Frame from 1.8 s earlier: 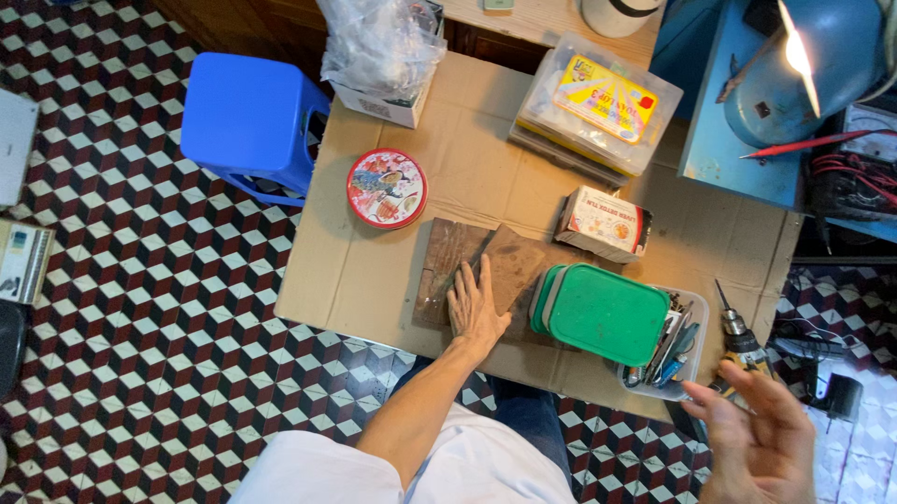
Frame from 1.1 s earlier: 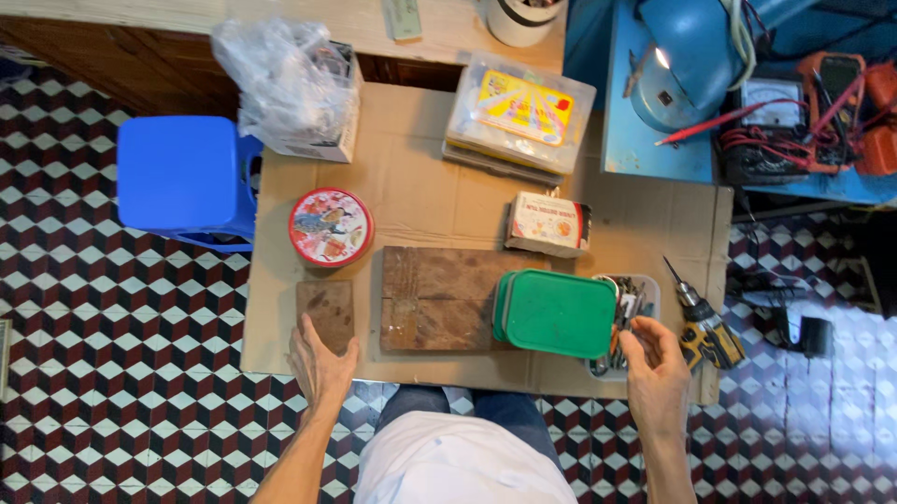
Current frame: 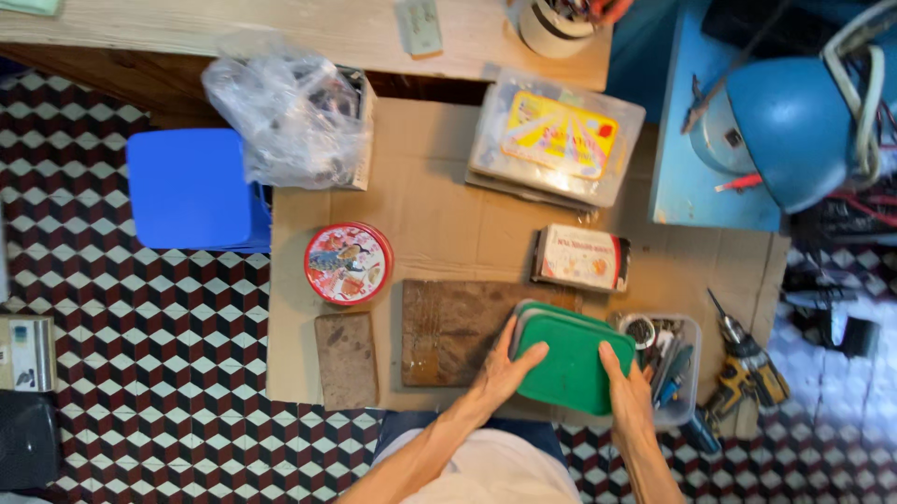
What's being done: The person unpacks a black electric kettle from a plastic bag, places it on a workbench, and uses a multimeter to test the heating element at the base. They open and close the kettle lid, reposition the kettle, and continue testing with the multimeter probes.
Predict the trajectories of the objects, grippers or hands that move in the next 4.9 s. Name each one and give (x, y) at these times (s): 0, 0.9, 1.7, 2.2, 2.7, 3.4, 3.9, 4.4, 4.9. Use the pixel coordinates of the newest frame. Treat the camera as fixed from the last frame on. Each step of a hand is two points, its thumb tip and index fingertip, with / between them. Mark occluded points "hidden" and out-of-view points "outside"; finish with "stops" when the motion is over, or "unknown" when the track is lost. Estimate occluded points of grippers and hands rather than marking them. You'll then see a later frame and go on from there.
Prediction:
stack of green-lidded containers: (572, 360) (423, 238) (389, 142) (383, 140) (383, 140) (383, 140) (383, 140) (377, 144) (393, 117)
clear plastic cases with yellow label: (556, 140) (556, 140) (556, 140) (556, 140) (543, 139) (518, 129) stops
left hand: (542, 347)/(513, 314) (405, 197)/(384, 185) (373, 175)/(365, 176) (404, 221)/(412, 225) (475, 152)/(448, 151) (463, 207)/(429, 200) (301, 240)/(304, 237) (342, 184)/(360, 182) (319, 220)/(338, 219)
right hand: (607, 348)/(603, 344) (467, 245)/(462, 242) (423, 172)/(419, 181) (576, 222)/(573, 223) (596, 178)/(590, 180) (567, 176)/(593, 170) (465, 241)/(469, 232) (422, 193)/(429, 207) (439, 180)/(436, 191)

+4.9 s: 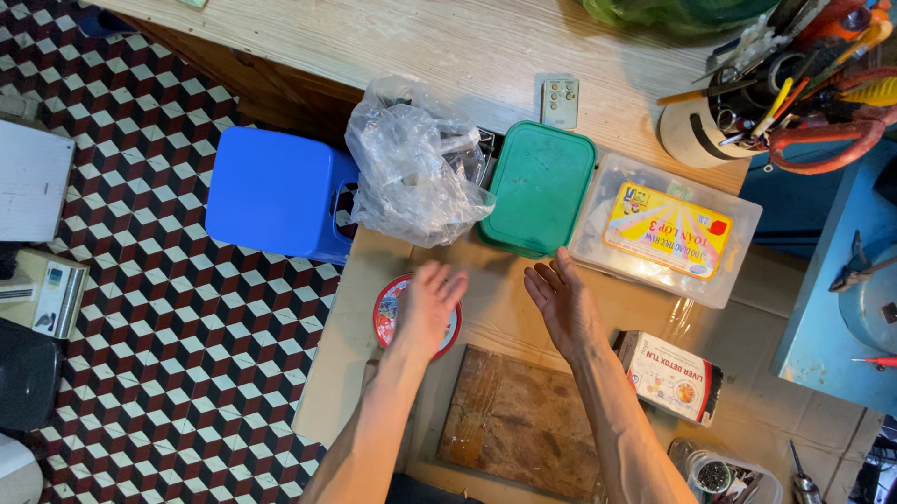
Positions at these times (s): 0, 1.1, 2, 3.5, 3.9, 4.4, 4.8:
white and red printed box lid: (669, 377) (669, 377) (669, 360) (627, 338) (575, 356) (516, 400) (522, 394)
left hand: (429, 258)/(437, 255) (432, 316)/(439, 296) (530, 448)/(524, 424) (554, 399)/(543, 383) (587, 380)/(549, 349) (552, 449)/(498, 393) (541, 443)/(505, 397)
right hand: (565, 256)/(547, 258) (630, 491)/(615, 463) (707, 387)/(713, 348) (677, 337)/(693, 335) (609, 392)/(620, 381) (566, 493)/(579, 449) outside/(628, 486)

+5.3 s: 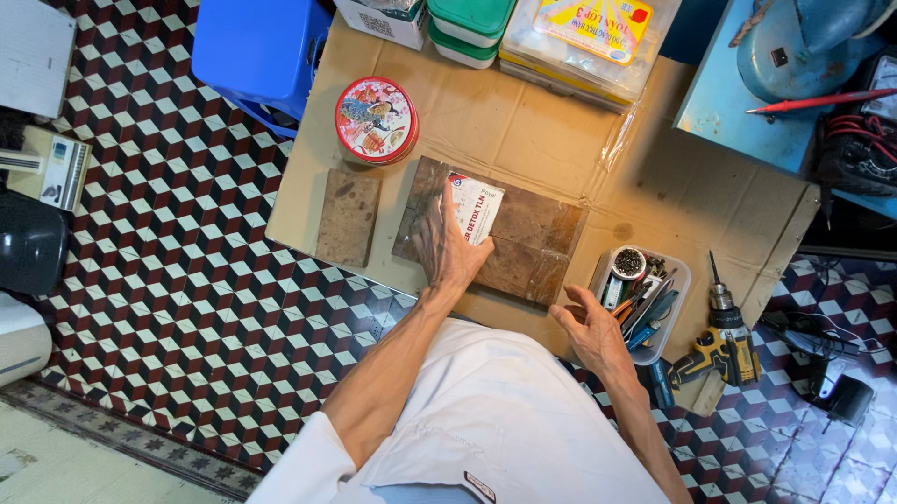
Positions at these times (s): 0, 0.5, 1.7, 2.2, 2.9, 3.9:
white and red printed box lid: (472, 210) (487, 188) (388, 169) (401, 118) (474, 203) (481, 221)
two-compartment box of small parts: hidden hidden (465, 216) (474, 220) (508, 240) (481, 224)
left hand: (485, 244)/(442, 180) (503, 218)/(458, 151) (350, 166)/(392, 165) (350, 120)/(406, 133) (460, 239)/(464, 223) (470, 183)/(475, 163)
right hand: (554, 309)/(568, 290) (568, 316)/(583, 294) (478, 262)/(497, 251) (489, 244)/(489, 251) (536, 273)/(534, 286) (519, 243)/(525, 239)

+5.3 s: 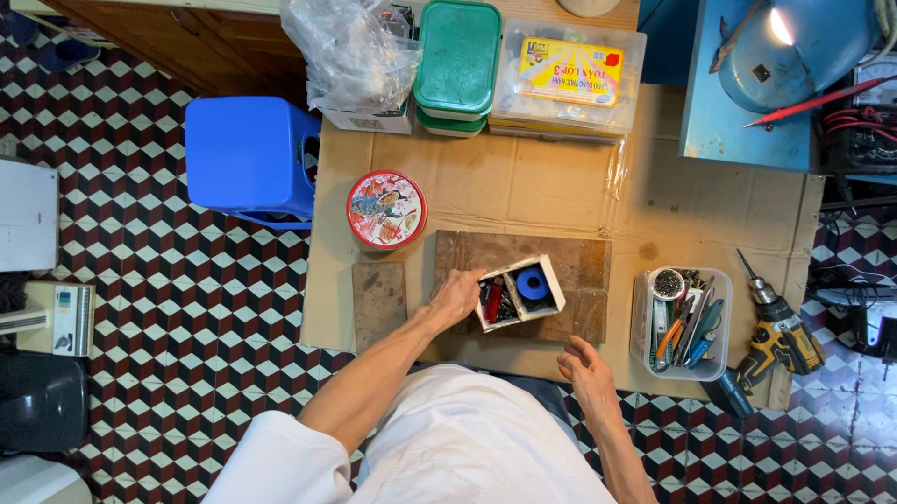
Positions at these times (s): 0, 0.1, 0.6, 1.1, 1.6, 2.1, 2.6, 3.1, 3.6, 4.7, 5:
white and red printed box lid: (524, 291) (512, 274) (461, 163) (486, 167) stops
two-compartment box of small parts: (516, 293) (502, 275) (459, 166) (485, 170) stops
left hand: (474, 285)/(480, 285) (459, 274)/(468, 272) (433, 199)/(434, 207) (434, 204)/(432, 205) (440, 246)/(429, 222) (625, 292)/(620, 321) (599, 304)/(591, 289) (673, 315)/(664, 294) (654, 325)/(649, 290) (663, 305)/(699, 274) (664, 305)/(694, 279)
right hand: (566, 357)/(573, 338) (566, 357)/(573, 339) (589, 382)/(598, 370) (578, 389)/(586, 375) (637, 391)/(634, 380) (801, 302)/(759, 310) (886, 200)/(863, 185) (717, 328)/(727, 296) (721, 341)/(724, 314) (724, 390)/(726, 365) (716, 398)/(718, 370)

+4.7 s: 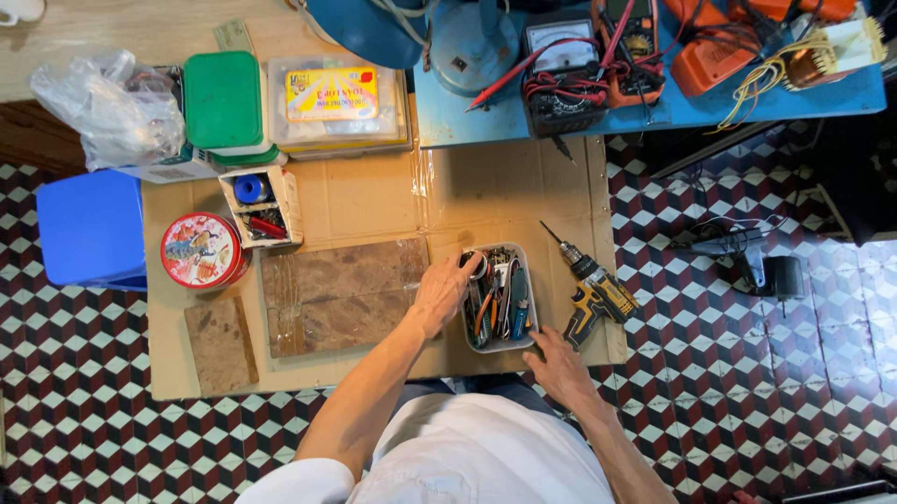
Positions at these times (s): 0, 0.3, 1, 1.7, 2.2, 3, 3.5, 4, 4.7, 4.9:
green plastic bag with black kettle: outside outside outside outside outside outside outside (196, 189) (330, 317) (314, 315)
left hand: (457, 288)/(477, 254) (458, 288)/(474, 259) (431, 261)/(432, 250) (195, 63)/(174, 47) outside outside outside (90, 259)/(82, 244) (328, 298)/(358, 279) (261, 327)/(313, 307)
right hand: (528, 356)/(536, 333) (526, 366)/(532, 340) (482, 310)/(486, 280) (408, 220)/(421, 180) (404, 242)/(424, 191) (399, 232)/(417, 186) (403, 218)/(423, 175) (373, 168)/(356, 171) (359, 343)/(384, 334) (346, 338)/(349, 318)

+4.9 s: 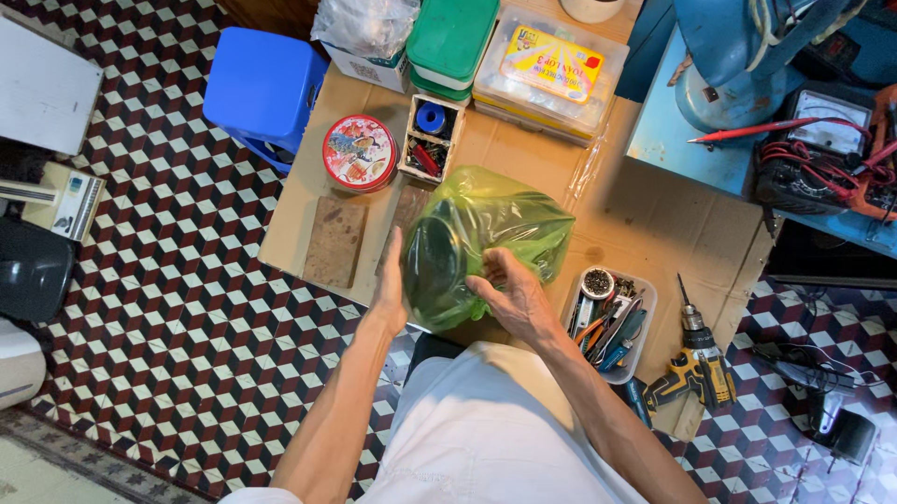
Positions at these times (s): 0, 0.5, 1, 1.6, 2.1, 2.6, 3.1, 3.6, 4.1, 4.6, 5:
green plastic bag with black kettle: (481, 246) (465, 238) (471, 232) (482, 235) (478, 235) (478, 229) stops
left hand: (396, 234)/(435, 239) (382, 235)/(384, 230) (410, 282)/(406, 260) (471, 303)/(476, 295) (474, 306)/(479, 297) (482, 299)/(491, 292) (500, 280)/(504, 290) (509, 271)/(515, 279) (508, 271)/(511, 285) (513, 279)/(517, 285) (504, 276)/(511, 280)
right hand: (473, 280)/(478, 264) (495, 284)/(497, 274) (484, 288)/(485, 284) (493, 299)/(497, 295) (497, 306)/(497, 296) (514, 307)/(511, 299) (511, 309)/(513, 297) (518, 316)/(523, 306) (544, 292)/(545, 283) (587, 279)/(592, 271) (516, 302)/(520, 289)

